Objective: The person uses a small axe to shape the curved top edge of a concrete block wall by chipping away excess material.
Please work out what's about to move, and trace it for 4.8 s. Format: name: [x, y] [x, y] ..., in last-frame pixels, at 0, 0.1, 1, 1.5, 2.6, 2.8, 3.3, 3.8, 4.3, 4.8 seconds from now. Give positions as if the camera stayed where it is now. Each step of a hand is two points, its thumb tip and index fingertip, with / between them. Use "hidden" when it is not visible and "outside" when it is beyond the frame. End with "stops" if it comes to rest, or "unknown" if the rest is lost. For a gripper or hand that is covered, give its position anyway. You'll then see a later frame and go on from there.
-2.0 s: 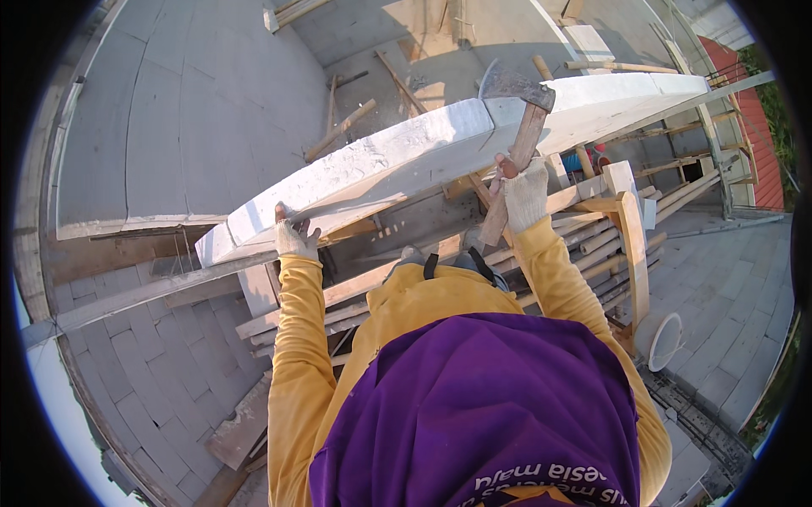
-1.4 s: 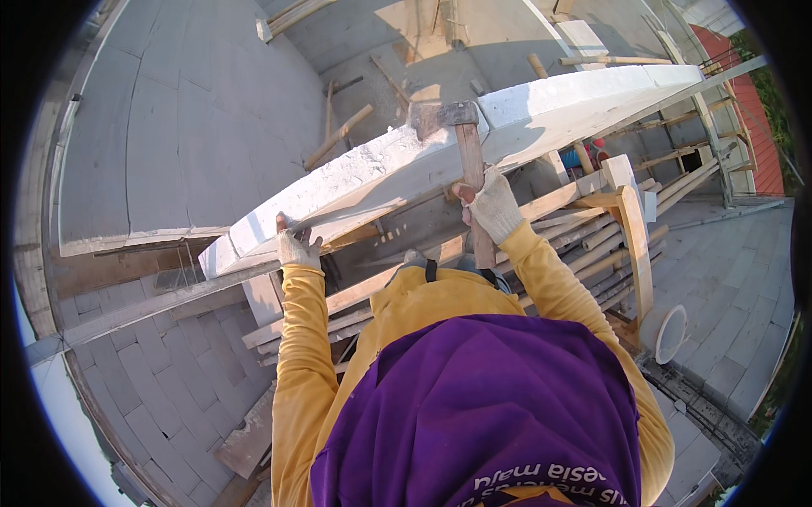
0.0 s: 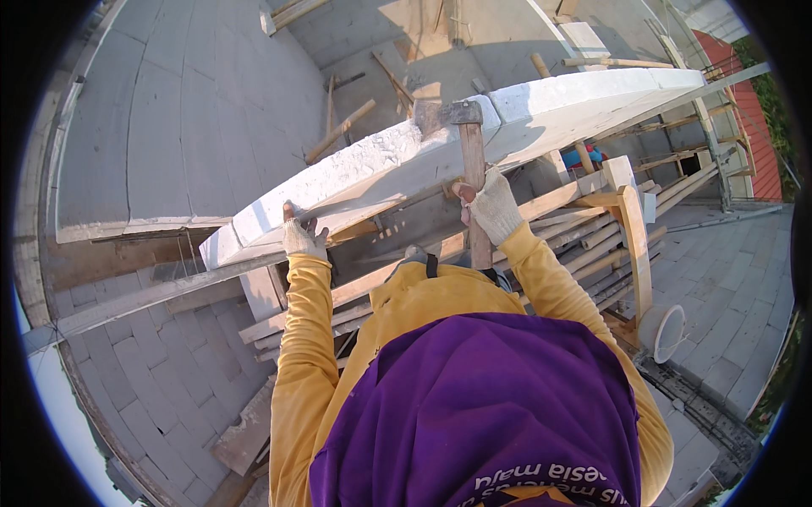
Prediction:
small axe with wooden handle: [473, 155] [478, 152] [447, 164] [533, 157] [493, 165] [541, 154] [539, 153] [526, 157] [497, 160] [476, 169]
right hand: [461, 183]/[473, 177] [461, 182]/[474, 176] [434, 199]/[446, 192] [504, 184]/[512, 179] [478, 200]/[490, 194] [510, 177]/[517, 176] [510, 173]/[517, 173] [498, 178]/[504, 178] [473, 190]/[482, 181] [459, 205]/[471, 197]

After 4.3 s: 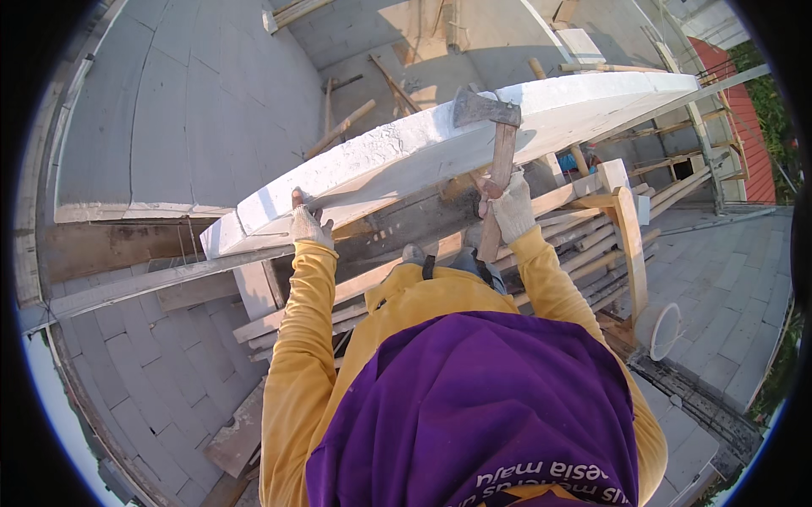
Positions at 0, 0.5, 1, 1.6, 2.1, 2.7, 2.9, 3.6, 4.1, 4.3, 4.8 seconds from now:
small axe with wooden handle: [504, 155] [484, 162] [547, 138] [502, 150] [459, 171] [529, 156] [516, 156] [541, 150] [549, 132] [494, 149] [483, 146]
left hand: [294, 192]/[299, 197] [298, 191]/[302, 196] [302, 189]/[311, 197] [300, 192]/[306, 201] [297, 192]/[301, 201] [285, 196]/[293, 206] [280, 198]/[288, 208] [278, 203]/[287, 218] [283, 200]/[288, 210] [284, 200]/[286, 211] [295, 198]/[297, 204]
right hand: [481, 182]/[489, 174] [467, 196]/[478, 190] [529, 157]/[528, 153] [476, 177]/[488, 175] [451, 203]/[462, 195] [512, 180]/[521, 179] [503, 186]/[513, 182] [519, 170]/[523, 169] [533, 146]/[539, 150] [489, 176]/[496, 169] [474, 176]/[483, 175]

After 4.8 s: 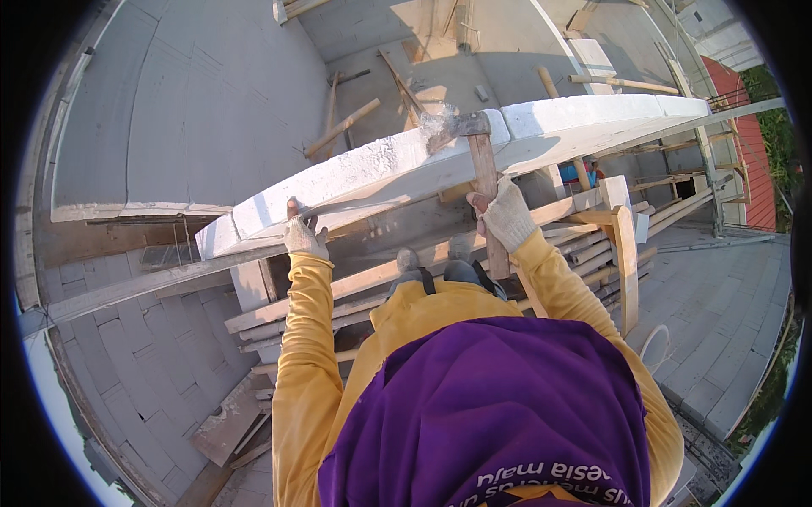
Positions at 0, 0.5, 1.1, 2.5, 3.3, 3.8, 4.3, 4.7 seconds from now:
small axe with wooden handle: [483, 165] [478, 182] [570, 200] [450, 159] [360, 223] [351, 230] [395, 235] [317, 234]
left hand: [290, 202]/[293, 206] [293, 203]/[301, 211] [429, 179]/[391, 144] [263, 260]/[253, 254] [247, 197]/[242, 199] [246, 198]/[243, 199] [249, 191]/[245, 197] [249, 192]/[246, 196]
right hand: [471, 195]/[481, 194] [476, 221]/[486, 200] [551, 227]/[558, 217] [445, 197]/[450, 183] [359, 261]/[364, 245] [338, 275]/[348, 269] [357, 280]/[380, 268] [309, 292]/[334, 274]

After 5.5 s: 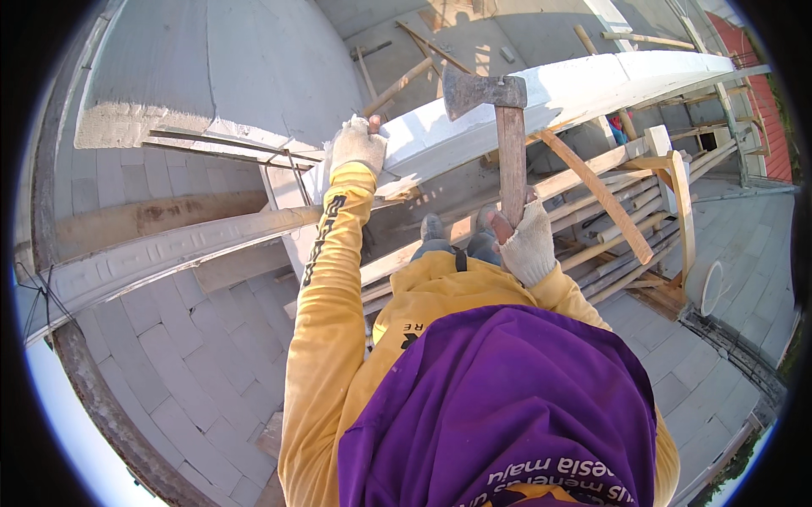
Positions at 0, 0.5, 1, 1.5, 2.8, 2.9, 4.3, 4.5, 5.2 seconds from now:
small axe with wooden handle: [511, 148] [500, 167] [464, 204] [469, 191] hidden hidden hidden [592, 250] [632, 180]
left hand: [373, 133]/[364, 132] [367, 138]/[356, 133] [367, 130]/[359, 136] [366, 136]/[356, 132] [523, 111]/[494, 90] [535, 110]/[506, 88] [421, 211]/[410, 207] [420, 231]/[413, 236] [408, 266]/[408, 267]
right hand: [489, 218]/[505, 203] [504, 226]/[518, 207] [497, 228]/[495, 201] [506, 216]/[502, 193] [531, 335]/[532, 336] [532, 333]/[533, 335] [576, 289]/[576, 292] [587, 266]/[588, 268] [623, 194]/[624, 192]

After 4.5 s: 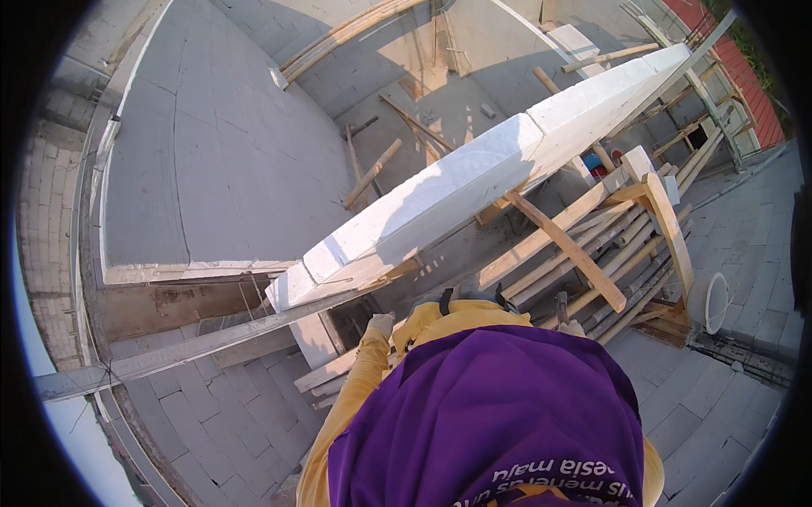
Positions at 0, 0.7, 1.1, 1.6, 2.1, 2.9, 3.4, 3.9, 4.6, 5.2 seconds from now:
small axe with wooden handle: [562, 308] [556, 247] [523, 161] [517, 165] [518, 167] [532, 146] [455, 183] stops
left hand: [392, 316]/[389, 320] [385, 348]/[386, 348] [418, 338]/[424, 340] [483, 367]/[478, 369] [401, 275]/[401, 283] [367, 219]/[368, 233] [374, 216]/[376, 230] [378, 214]/[384, 226] [378, 212]/[388, 227] [287, 279]/[307, 294]
right hand: [558, 326]/[562, 326] [545, 265]/[550, 260] [519, 175]/[515, 170] [523, 178]/[510, 171] [540, 198]/[530, 200] [539, 183]/[538, 163] [484, 187]/[478, 160] [477, 191]/[470, 167] stops

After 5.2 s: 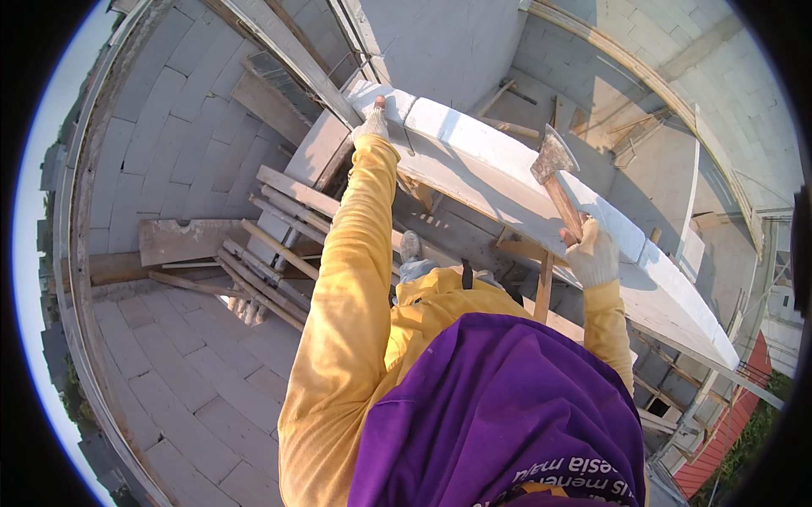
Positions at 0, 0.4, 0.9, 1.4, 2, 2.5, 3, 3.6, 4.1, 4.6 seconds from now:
small axe with wooden handle: [562, 203] [565, 209] [635, 255] [598, 247] [604, 247] [615, 253] [610, 246] [596, 237] [601, 247] [603, 271]
left hand: [384, 97]/[374, 124] [384, 101]/[364, 124] [370, 104]/[366, 111] [369, 101]/[365, 111] [366, 101]/[364, 108] [366, 101]/[363, 110] stops
right hand: [565, 231]/[584, 215] [566, 236]/[584, 221] [622, 265]/[624, 255] [587, 249]/[584, 252] [589, 247]/[590, 248] [595, 248]/[595, 248] [592, 239]/[592, 246] [582, 238]/[583, 241] [587, 245]/[586, 250] [588, 267]/[588, 269]

